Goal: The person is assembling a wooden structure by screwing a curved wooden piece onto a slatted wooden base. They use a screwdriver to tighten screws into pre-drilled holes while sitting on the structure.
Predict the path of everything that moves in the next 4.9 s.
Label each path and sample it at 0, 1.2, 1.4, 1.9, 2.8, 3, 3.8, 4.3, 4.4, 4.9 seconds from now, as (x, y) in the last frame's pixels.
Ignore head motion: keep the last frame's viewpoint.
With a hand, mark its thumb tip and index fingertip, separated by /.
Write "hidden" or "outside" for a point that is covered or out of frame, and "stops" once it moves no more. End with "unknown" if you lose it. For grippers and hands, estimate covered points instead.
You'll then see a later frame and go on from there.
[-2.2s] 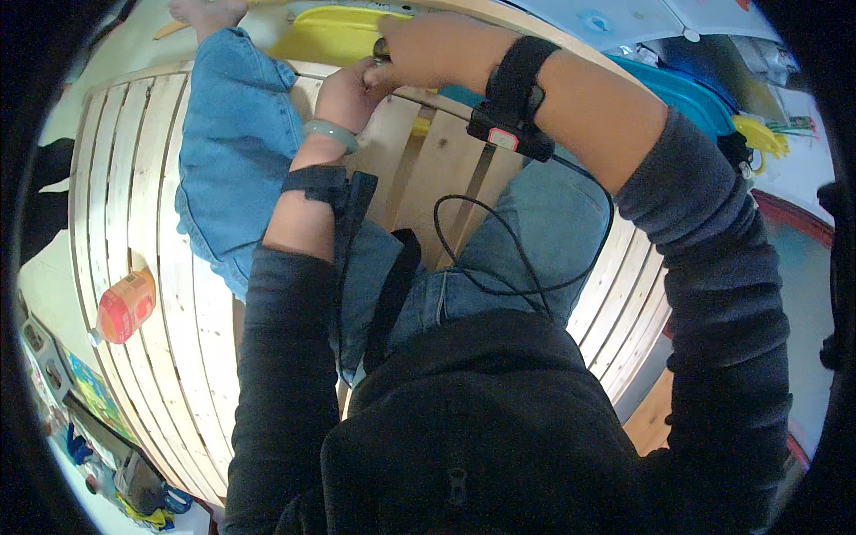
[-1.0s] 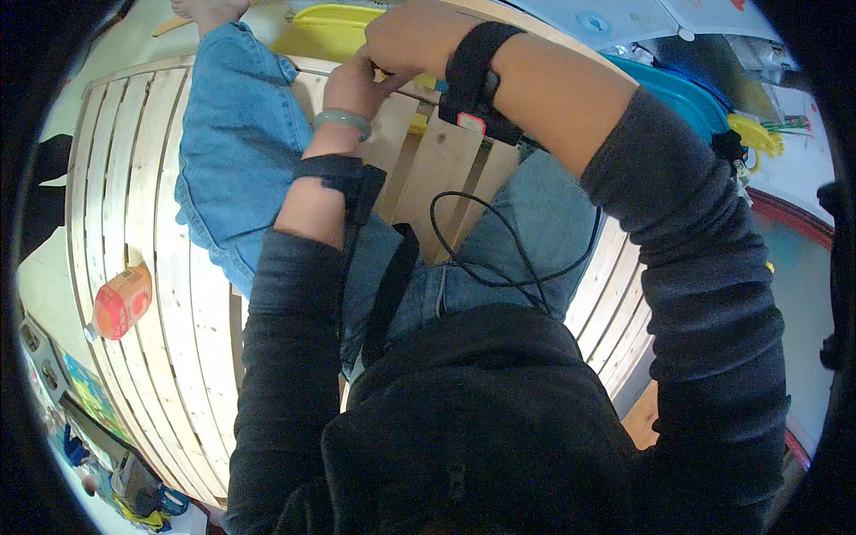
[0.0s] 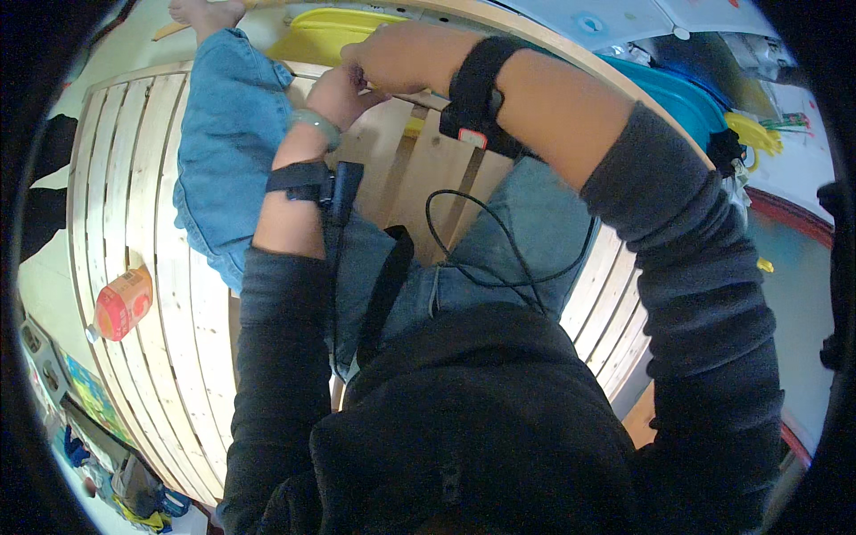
yellow and black screwdriver: (361, 80) (366, 77) (373, 55) (368, 69) (436, 39) (450, 56) (405, 63) (334, 69) (336, 67) (309, 64)
left hand: (383, 90)/(371, 78) (386, 84)/(380, 71) (390, 77)/(379, 61) (385, 86)/(373, 63) (380, 108)/(374, 92) (381, 94)/(371, 96) (234, 57)/(255, 60) (366, 98)/(381, 105) (368, 93)/(381, 100) (383, 95)/(389, 100)
right hand: (375, 77)/(367, 64) (377, 75)/(364, 67) (393, 66)/(383, 57) (370, 70)/(367, 53) (433, 49)/(438, 48) (465, 52)/(463, 50) (411, 57)/(426, 57) (342, 66)/(353, 54) (345, 64)/(354, 51) (310, 43)/(316, 43)

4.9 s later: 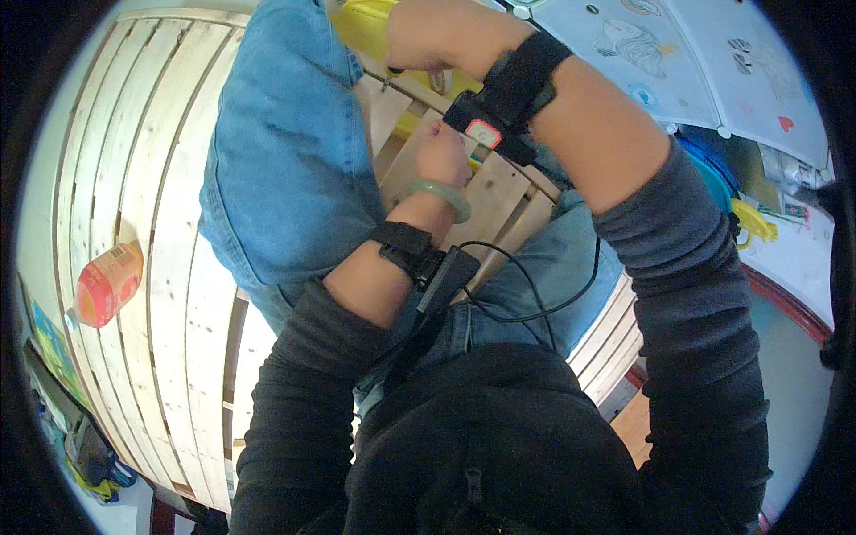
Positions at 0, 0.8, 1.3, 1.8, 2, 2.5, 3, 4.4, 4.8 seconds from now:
yellow and black screwdriver: (396, 68) (404, 66) (418, 65) (420, 68) (418, 68) (418, 72) (429, 76) (418, 69) (420, 73)
left hand: (451, 122)/(454, 128) (490, 123)/(490, 129) (393, 67)/(422, 73) (408, 57)/(432, 66) (415, 62)/(438, 75) (412, 66)/(438, 72) (419, 67)/(445, 79) (413, 63)/(438, 72) (404, 62)/(431, 60)
right hand: (406, 46)/(409, 47) (426, 57)/(433, 58) (407, 79)/(414, 46) (437, 75)/(428, 67) (437, 62)/(426, 55) (428, 82)/(424, 67) (429, 74)/(430, 54) (427, 75)/(420, 54) (433, 67)/(436, 56)

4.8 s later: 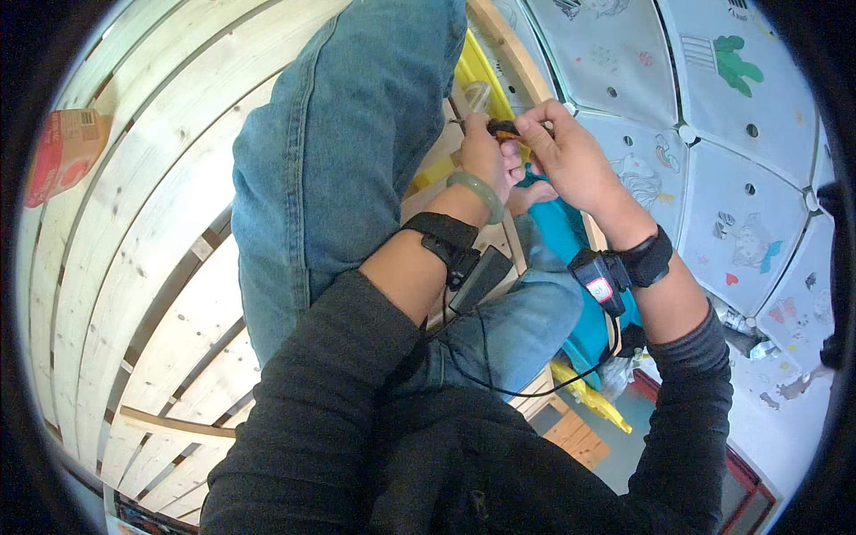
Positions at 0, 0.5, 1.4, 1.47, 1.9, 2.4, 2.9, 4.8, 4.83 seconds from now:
yellow and black screwdriver: (499, 128) (502, 130) (508, 133) (508, 132) (504, 126) (501, 117) (503, 125) (562, 220) (563, 221)
left hand: (484, 107)/(509, 122) (489, 114)/(512, 131) (490, 124)/(508, 135) (490, 118)/(510, 131) (481, 117)/(500, 138) (483, 115)/(505, 130) (493, 109)/(511, 127) (416, 90)/(387, 79) (416, 87)/(385, 77)
right hand: (524, 136)/(526, 127) (530, 158)/(528, 126) (516, 143)/(525, 119) (507, 139)/(521, 112) (527, 143)/(525, 121) (502, 120)/(520, 94) (498, 118)/(521, 99) (570, 236)/(568, 231) (570, 236)/(569, 232)

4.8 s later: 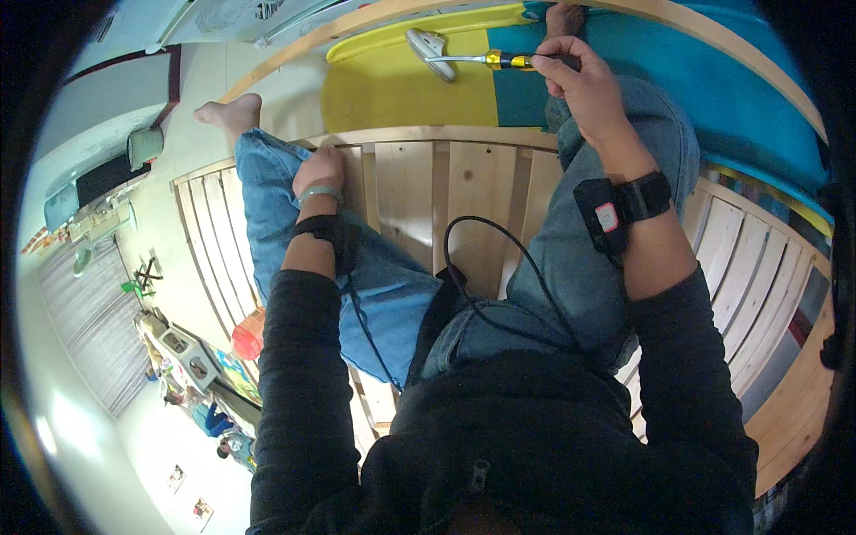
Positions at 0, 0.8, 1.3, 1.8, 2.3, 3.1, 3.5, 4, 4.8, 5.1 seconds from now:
yellow and black screwdriver: (503, 60) (494, 67) (496, 72) (544, 65) (342, 96) (164, 239) (136, 198) (273, 57) (318, 73) (298, 118)
left hand: (332, 147)/(327, 158) (330, 150)/(323, 158) (219, 249)/(230, 262) (337, 354)/(347, 353) (397, 371)/(406, 373) (400, 385)/(409, 381) (391, 389)/(401, 382) (391, 373)/(397, 380) (380, 359)/(391, 369) (385, 362)/(395, 375)
right hand: (534, 58)/(536, 53) (522, 58)/(527, 54) (533, 42)/(532, 53) (581, 54)/(574, 64) (353, 109)/(345, 96) (171, 242)/(172, 239) (145, 200)/(146, 197) (281, 59)/(285, 58) (323, 76)/(330, 78) (309, 121)/(305, 111)

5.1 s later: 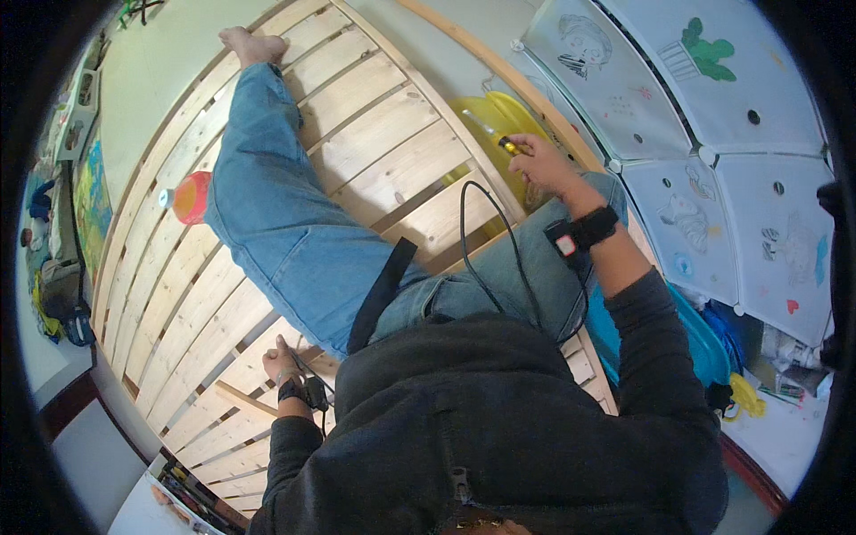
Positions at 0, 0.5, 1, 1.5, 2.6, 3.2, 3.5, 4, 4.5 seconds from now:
yellow and black screwdriver: (506, 143) (493, 140) (488, 139) (480, 136) (450, 118) (478, 130) (487, 132) (482, 125) (491, 132)
left hand: (279, 335)/(277, 353) (275, 214)/(267, 228) (481, 171)/(484, 181) (488, 167)/(491, 177) (478, 155)/(493, 170) (480, 127)/(485, 148) (482, 122)/(491, 143) (478, 116)/(485, 137) (489, 125)/(493, 145)
right hand: (513, 160)/(510, 145) (512, 151)/(507, 137) (506, 147)/(499, 135) (498, 140)/(494, 132) (468, 117)/(459, 119) (491, 140)/(482, 129) (488, 128)/(506, 128) (489, 134)/(499, 124) (502, 133)/(506, 122)

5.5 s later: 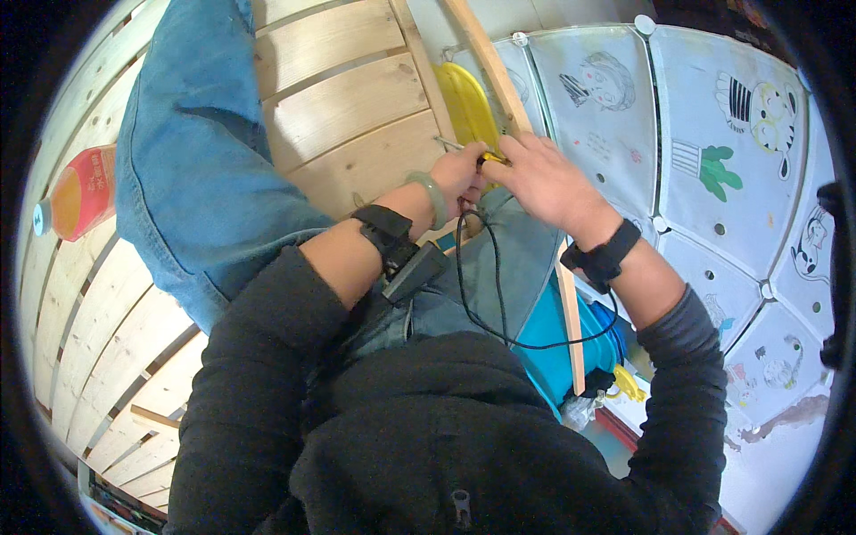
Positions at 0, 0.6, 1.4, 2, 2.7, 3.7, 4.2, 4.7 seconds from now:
yellow and black screwdriver: (487, 156) (487, 142) (502, 139) (497, 138) (476, 145) (486, 136) (491, 141) (491, 148)
left hand: (482, 141)/(479, 166) (483, 136)/(491, 158) (500, 123)/(512, 145) (491, 116)/(504, 143) (466, 129)/(481, 170) (484, 124)/(490, 142) (488, 127)/(493, 149) (491, 133)/(500, 154)
right hand: (504, 174)/(491, 155) (501, 139)/(521, 139) (508, 134)/(514, 133) (512, 135)/(518, 128) (487, 153)/(488, 142) (506, 147)/(514, 136) (501, 153)/(516, 134) (516, 170)/(520, 152)

